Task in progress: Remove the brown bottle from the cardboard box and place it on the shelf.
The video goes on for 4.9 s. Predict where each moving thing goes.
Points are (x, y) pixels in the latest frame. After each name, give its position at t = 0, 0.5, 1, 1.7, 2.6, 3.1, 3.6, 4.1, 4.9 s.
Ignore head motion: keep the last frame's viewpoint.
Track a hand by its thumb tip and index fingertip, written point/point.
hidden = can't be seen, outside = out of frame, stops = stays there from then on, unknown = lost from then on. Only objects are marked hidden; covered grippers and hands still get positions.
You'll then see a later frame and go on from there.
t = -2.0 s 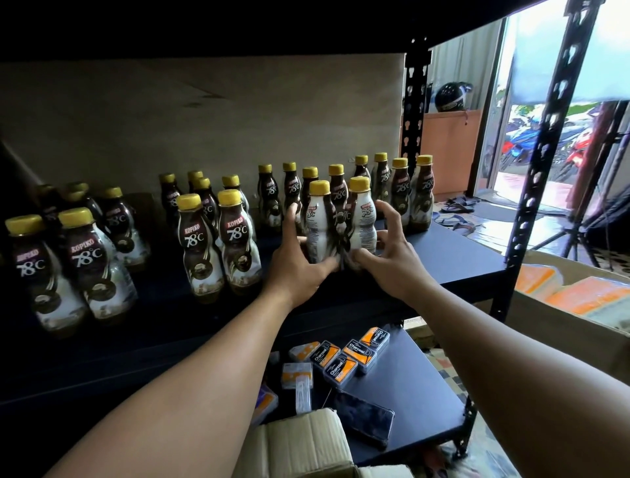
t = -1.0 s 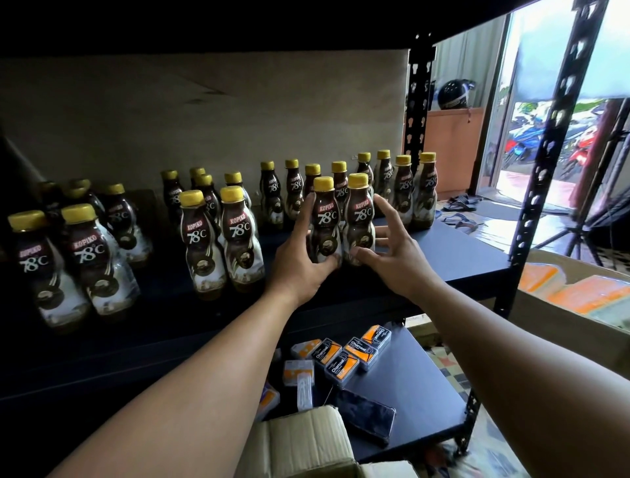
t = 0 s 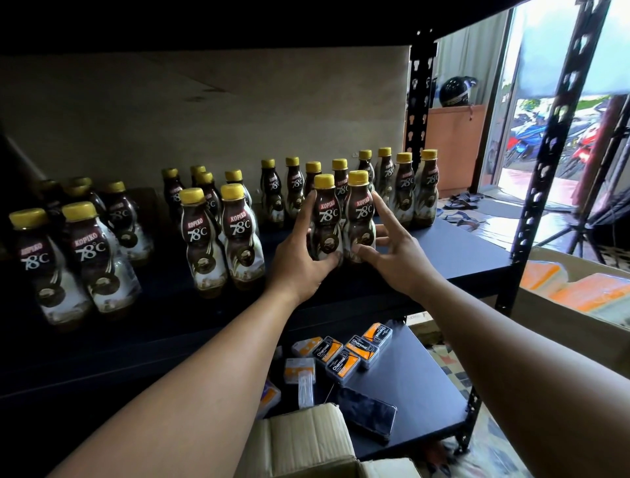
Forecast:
brown coffee bottle with yellow cap: (359, 217) (361, 216) (363, 216) (364, 216) (364, 215) (368, 228) stops
left hand: (343, 252)/(309, 190) (343, 255)/(309, 191) (341, 258)/(312, 190) (338, 256)/(313, 193) (338, 256)/(313, 194) (340, 255)/(304, 194) (326, 385)/(321, 353) outside outside
right hand: (354, 248)/(372, 188) (354, 247)/(373, 187) (358, 253)/(378, 190) (361, 251)/(381, 188) (361, 253)/(379, 186) (359, 249)/(391, 192) (340, 353)/(343, 327) outside outside

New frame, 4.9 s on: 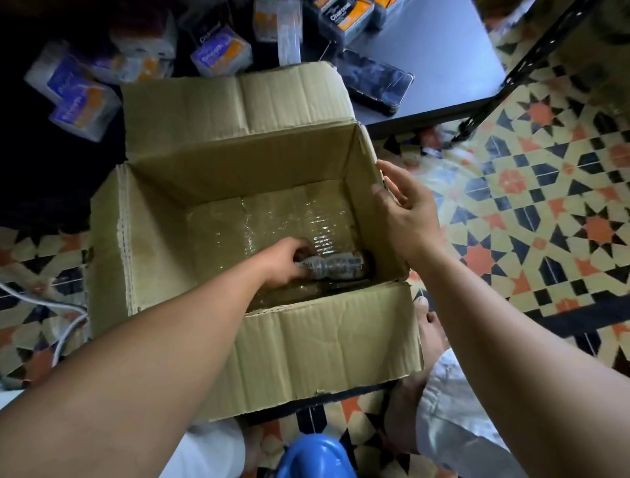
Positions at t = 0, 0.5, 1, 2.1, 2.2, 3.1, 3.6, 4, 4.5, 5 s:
brown coffee bottle with yellow cap: (335, 266) (325, 228) (316, 186) hidden hidden hidden hidden hidden hidden hidden
left hand: (310, 278)/(313, 257) (326, 223)/(317, 202) (320, 173)/(316, 136) unknown
right hand: (376, 186)/(376, 162) (379, 182)/(375, 160) (384, 196)/(385, 168) unknown

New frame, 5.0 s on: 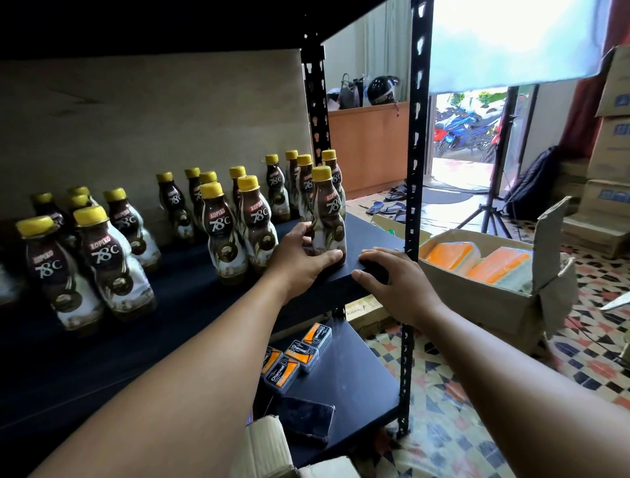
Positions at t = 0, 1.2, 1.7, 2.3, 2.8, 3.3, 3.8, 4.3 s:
left hand: (346, 250)/(320, 228) (343, 249)/(323, 231) (337, 250)/(328, 233) (342, 241)/(328, 230) (337, 232)/(329, 227) (342, 238)/(325, 220) (340, 247)/(310, 198) (337, 250)/(304, 192)

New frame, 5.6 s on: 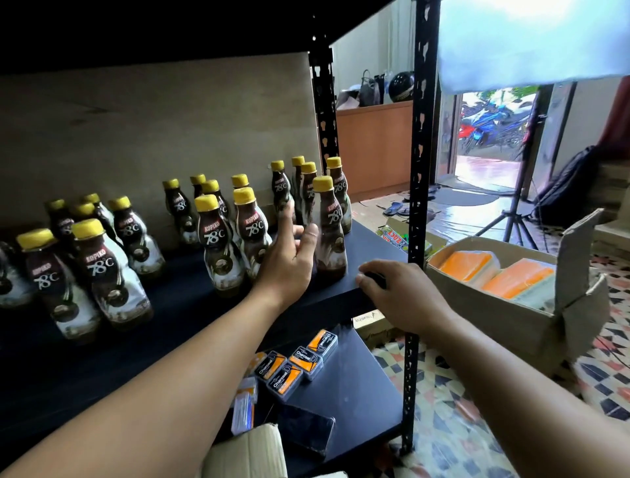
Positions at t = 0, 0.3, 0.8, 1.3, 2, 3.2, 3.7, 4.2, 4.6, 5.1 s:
brown coffee bottle with yellow cap: (308, 192) (308, 192) (308, 192) (311, 199) (297, 202) (296, 200) (295, 199) (294, 198) (276, 183) (276, 183)
brown coffee bottle with yellow cap: (339, 191) (339, 191) (339, 191) (335, 184) (320, 195) (317, 194) (316, 192) (315, 191) (310, 185) (310, 185)
left hand: (315, 225)/(295, 198) (303, 149)/(309, 158) (303, 154)/(307, 143) (311, 176)/(317, 166) (294, 177)/(300, 169) (295, 180)/(300, 171) (296, 179)/(301, 171) (295, 179)/(302, 170) (300, 170)/(300, 152) (256, 169)/(260, 162)
right hand: (359, 273)/(357, 274) (366, 193)/(348, 184) (336, 146)/(330, 132) (333, 169)/(323, 157) (320, 175)/(311, 162) (319, 173)/(311, 161) (319, 174)/(312, 161) (319, 175)/(312, 160) (323, 164)/(322, 150) (315, 142)/(312, 140)

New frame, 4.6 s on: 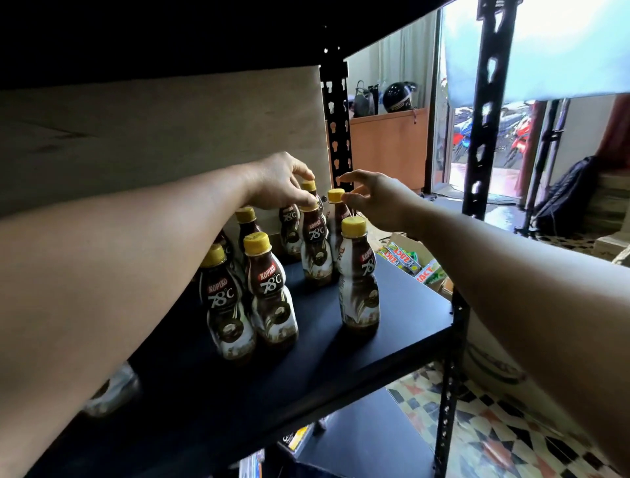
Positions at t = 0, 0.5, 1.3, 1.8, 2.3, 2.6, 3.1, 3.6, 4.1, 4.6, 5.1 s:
brown coffee bottle with yellow cap: (226, 305) (226, 305) (227, 308) (208, 321) (185, 335) (177, 341) stops
brown coffee bottle with yellow cap: (270, 293) (270, 293) (274, 291) (258, 303) (240, 315) (233, 321) stops
left hand: (317, 202)/(315, 179) (274, 213)/(277, 201) (224, 271)/(224, 241) (202, 284)/(202, 248) (177, 298)/(176, 257) (166, 305)/(166, 261) (165, 304)/(166, 262) (163, 307)/(166, 263) (166, 310)/(172, 273) (134, 241)/(145, 223) (207, 223)/(211, 202)
right hand: (344, 194)/(340, 176) (344, 176)/(339, 172) (254, 260)/(241, 232) (237, 270)/(227, 240) (211, 282)/(202, 248) (205, 288)/(193, 253) (207, 289)/(193, 257) (207, 292)/(193, 257) (205, 293)/(190, 257) (210, 207)/(206, 192) (234, 214)/(232, 191)

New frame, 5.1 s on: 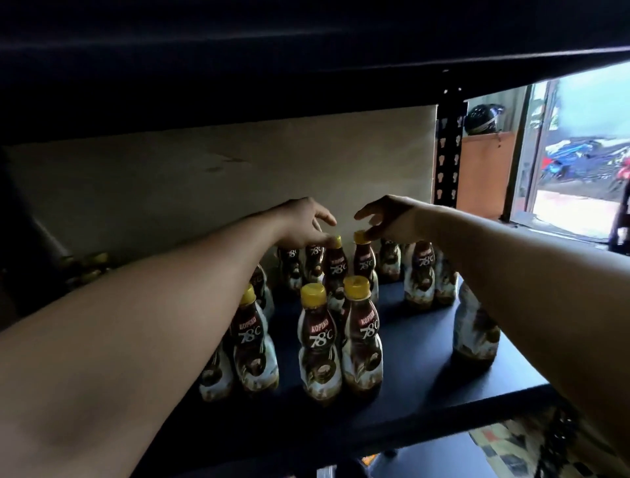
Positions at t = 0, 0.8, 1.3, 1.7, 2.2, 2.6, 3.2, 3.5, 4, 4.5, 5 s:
brown coffee bottle with yellow cap: (336, 271) (303, 279) (300, 282) (298, 284) (297, 284) (297, 284) (297, 284) (297, 285) (291, 303) stops
brown coffee bottle with yellow cap: (365, 264) (334, 277) (332, 280) (331, 281) (330, 281) (330, 281) (330, 281) (328, 280) (315, 274) stops
left hand: (339, 243)/(337, 223) (305, 260)/(312, 246) (299, 260)/(306, 246) (297, 261)/(304, 245) (296, 260)/(303, 245) (297, 262)/(304, 236) (296, 262)/(302, 243) (298, 263)/(302, 245) (281, 248)/(284, 235) (195, 297)/(204, 282) (200, 310)/(205, 294)
right hand: (357, 236)/(352, 215) (328, 257)/(325, 241) (331, 266)/(325, 243) (329, 266)/(322, 244) (327, 265)/(321, 244) (326, 266)/(320, 241) (328, 265)/(321, 238) (328, 263)/(320, 240) (319, 237)/(321, 222) (221, 268)/(220, 247) (237, 312)/(233, 283)

